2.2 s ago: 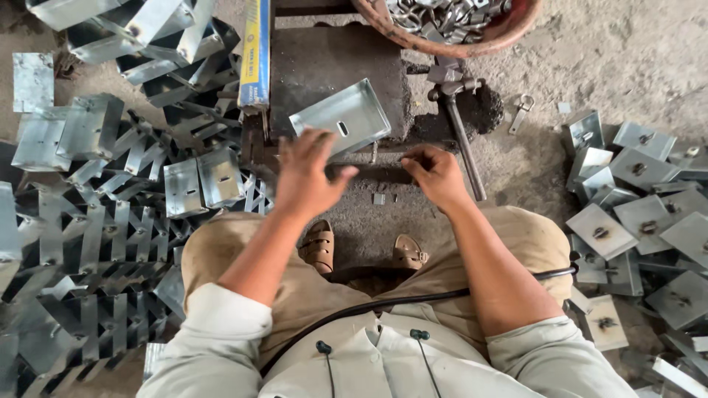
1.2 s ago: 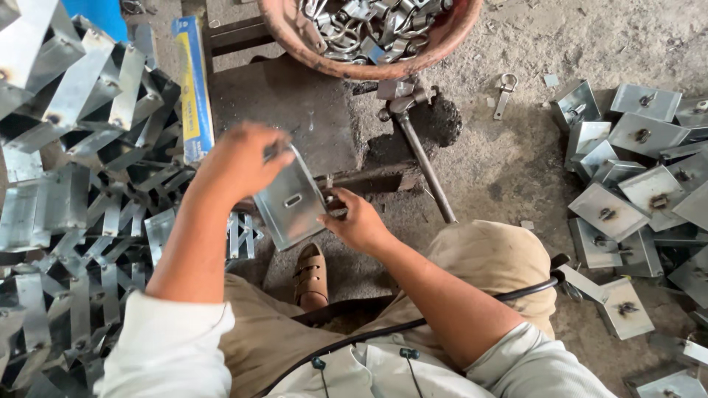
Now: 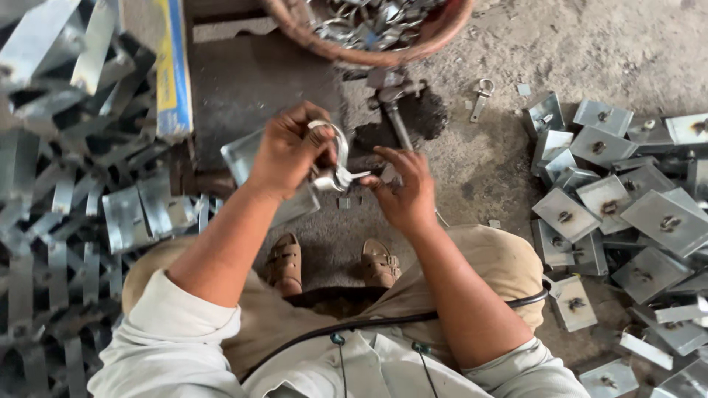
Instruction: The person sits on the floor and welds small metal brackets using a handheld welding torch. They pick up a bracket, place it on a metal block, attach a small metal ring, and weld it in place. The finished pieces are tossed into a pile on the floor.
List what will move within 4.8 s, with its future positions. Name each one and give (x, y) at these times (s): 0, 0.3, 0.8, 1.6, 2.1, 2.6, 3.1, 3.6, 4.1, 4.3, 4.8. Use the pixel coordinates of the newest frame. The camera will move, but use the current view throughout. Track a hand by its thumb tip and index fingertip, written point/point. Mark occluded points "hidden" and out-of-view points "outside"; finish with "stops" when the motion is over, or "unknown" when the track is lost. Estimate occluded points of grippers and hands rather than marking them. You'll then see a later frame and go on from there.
slotted rectangular metal bracket: (257, 175) (257, 175) (257, 175) (257, 175) (257, 175) (270, 133) (275, 136) (280, 130) stops
metal ring with tab: (332, 160) (269, 157) (280, 155) (284, 147) (285, 148) (248, 102) (270, 132) (267, 118) stops
ball-peen hammer: (399, 127) (398, 129) (386, 137) (357, 182) (328, 179) (410, 137) (401, 142) stops
black welding electrode holder with rod: hidden hidden hidden hidden hidden hidden hidden hidden (649, 226) (582, 193) (434, 231)
left hand: (326, 124)/(327, 127) (266, 133)/(258, 135) (279, 132)/(270, 135) (273, 130)/(268, 123) (269, 133)/(265, 124) (261, 137)/(252, 139) (275, 135)/(263, 114) (268, 115)/(263, 109) stops
right hand: (366, 179)/(383, 152) (408, 174)/(420, 148) (398, 191)/(396, 192) (362, 229)/(368, 217) (355, 212)/(360, 199) (429, 179)/(433, 154) (438, 192)/(453, 168) (545, 282)/(525, 287) (675, 216)/(662, 205) (606, 190)/(607, 177) (397, 246)/(433, 212)

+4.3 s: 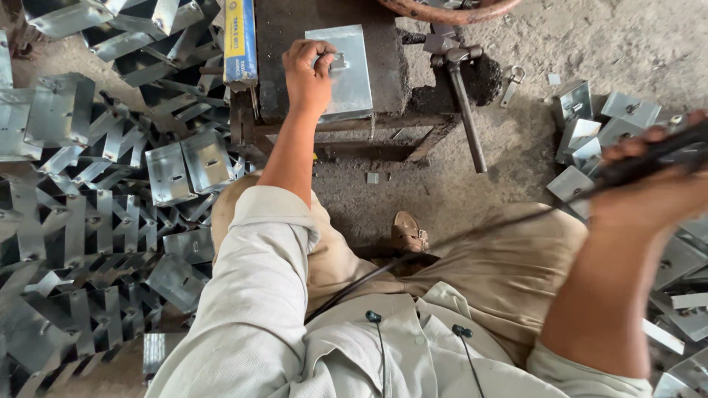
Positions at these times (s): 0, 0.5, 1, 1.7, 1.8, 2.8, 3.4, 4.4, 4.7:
black welding electrode holder with rod: (655, 158) (507, 184) (496, 181) (491, 180) stops
right hand: (685, 154)/(684, 143) (466, 197)/(507, 165) (453, 199)/(495, 166) (450, 198)/(491, 165) (450, 197)/(490, 165) (459, 199)/(497, 173) (458, 193)/(495, 169) (455, 197)/(491, 167) (455, 197)/(488, 165)

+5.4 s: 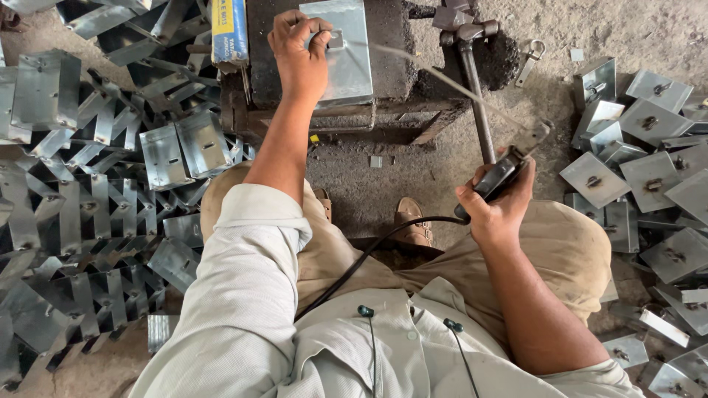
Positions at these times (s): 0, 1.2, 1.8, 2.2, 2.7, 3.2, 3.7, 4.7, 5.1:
black welding electrode holder with rod: (501, 174) (535, 159) (580, 172) (585, 168) (658, 184) (623, 178) (618, 183) (582, 180) (612, 199)
right hand: (461, 188)/(500, 154) (495, 169)/(561, 140) (529, 192)/(601, 162) (529, 186)/(597, 159) (612, 183)/(656, 171) (579, 187)/(637, 168) (563, 189)/(623, 176) (529, 197)/(588, 174) (535, 198)/(616, 182)

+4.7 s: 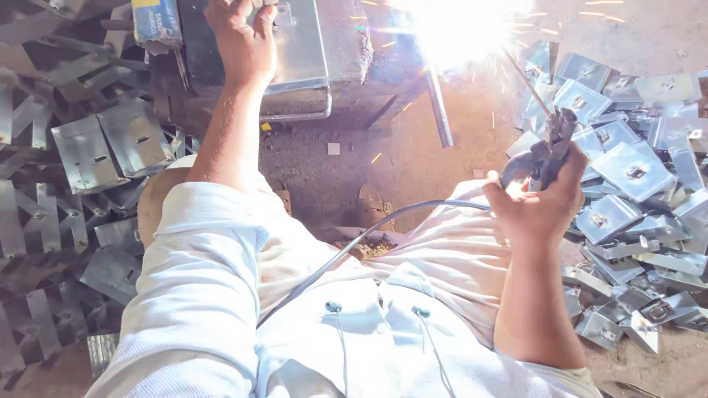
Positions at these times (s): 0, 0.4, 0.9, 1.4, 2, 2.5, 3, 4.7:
black welding electrode holder with rod: (544, 155) (573, 172) (464, 165) (457, 160) (457, 158) (455, 159) (466, 157) (466, 156)
right hand: (495, 176)/(550, 148) (501, 177)/(576, 154) (418, 184)/(461, 148) (414, 179)/(455, 145) (414, 180)/(453, 144) (415, 180)/(453, 144) (429, 171)/(464, 137) (429, 166)/(467, 136)

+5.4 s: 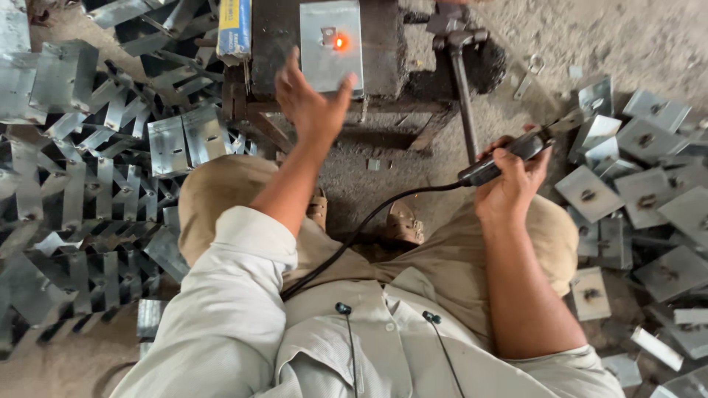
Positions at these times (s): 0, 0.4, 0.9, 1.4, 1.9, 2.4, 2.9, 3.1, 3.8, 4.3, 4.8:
slotted rectangular metal bracket: (331, 46) (335, 43) (358, 32) (359, 67) (366, 50) (360, 52) stops
metal ring with tab: (330, 39) (326, 29) (349, 11) (355, 61) hidden hidden hidden hidden (358, 44) stops
black welding electrode holder with rod: (511, 155) (503, 151) (524, 145) (517, 143) (518, 140) (517, 145) (516, 143) (516, 144) (528, 146) (332, 219) (318, 199)
left hand: (348, 79)/(290, 48) (354, 79)/(294, 57) (303, 77)/(366, 71) (317, 104)/(307, 31) (317, 100)/(305, 30) (316, 99)/(303, 27) (315, 98)/(302, 30) (316, 97)/(303, 26) (328, 91)/(312, 20) (400, 198)/(403, 173) (407, 183)/(404, 176)
right hand: (499, 155)/(529, 128) (506, 141)/(521, 126) (530, 130)/(545, 119) (500, 142)/(523, 122) (494, 147)/(519, 122) (496, 149)/(518, 124) (495, 147)/(518, 121) (496, 147)/(517, 122) (524, 153)/(537, 123) (329, 239)/(342, 203) (314, 215)/(317, 182)

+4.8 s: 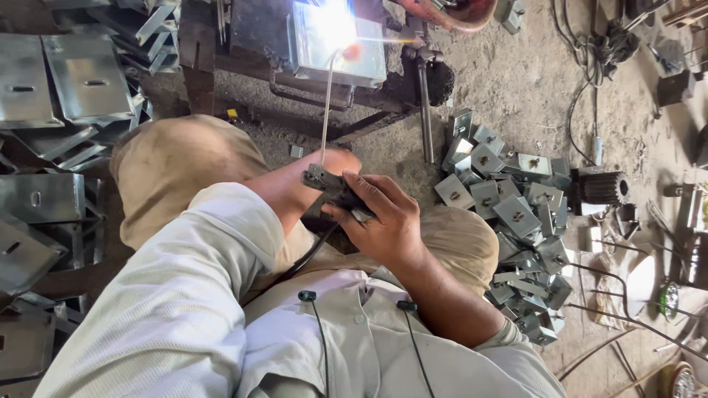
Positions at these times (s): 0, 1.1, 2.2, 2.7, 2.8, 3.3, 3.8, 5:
slotted rectangular metal bracket: (337, 46) (337, 46) (337, 46) (336, 26) (321, 23) outside (597, 179) hidden
metal ring with tab: (348, 35) (348, 35) (348, 35) (341, 22) (322, 19) (303, 15) hidden hidden
black welding electrode holder with rod: (341, 192) (335, 185) (581, 178) (481, 190) (467, 191) (418, 197) hidden hidden
left hand: (348, 184)/(343, 176) (355, 188)/(347, 175) (353, 219)/(347, 197) (306, 67)/outside (282, 67)/outside (290, 78)/(305, 2) (539, 147)/(565, 106) (1, 285)/outside
right hand: (327, 211)/(347, 174) (324, 202)/(341, 164) (646, 191)/(591, 162) (451, 223)/(450, 211) (445, 220)/(444, 205) (424, 207)/(420, 217) (436, 209)/(431, 213) (346, 119)/(341, 109)

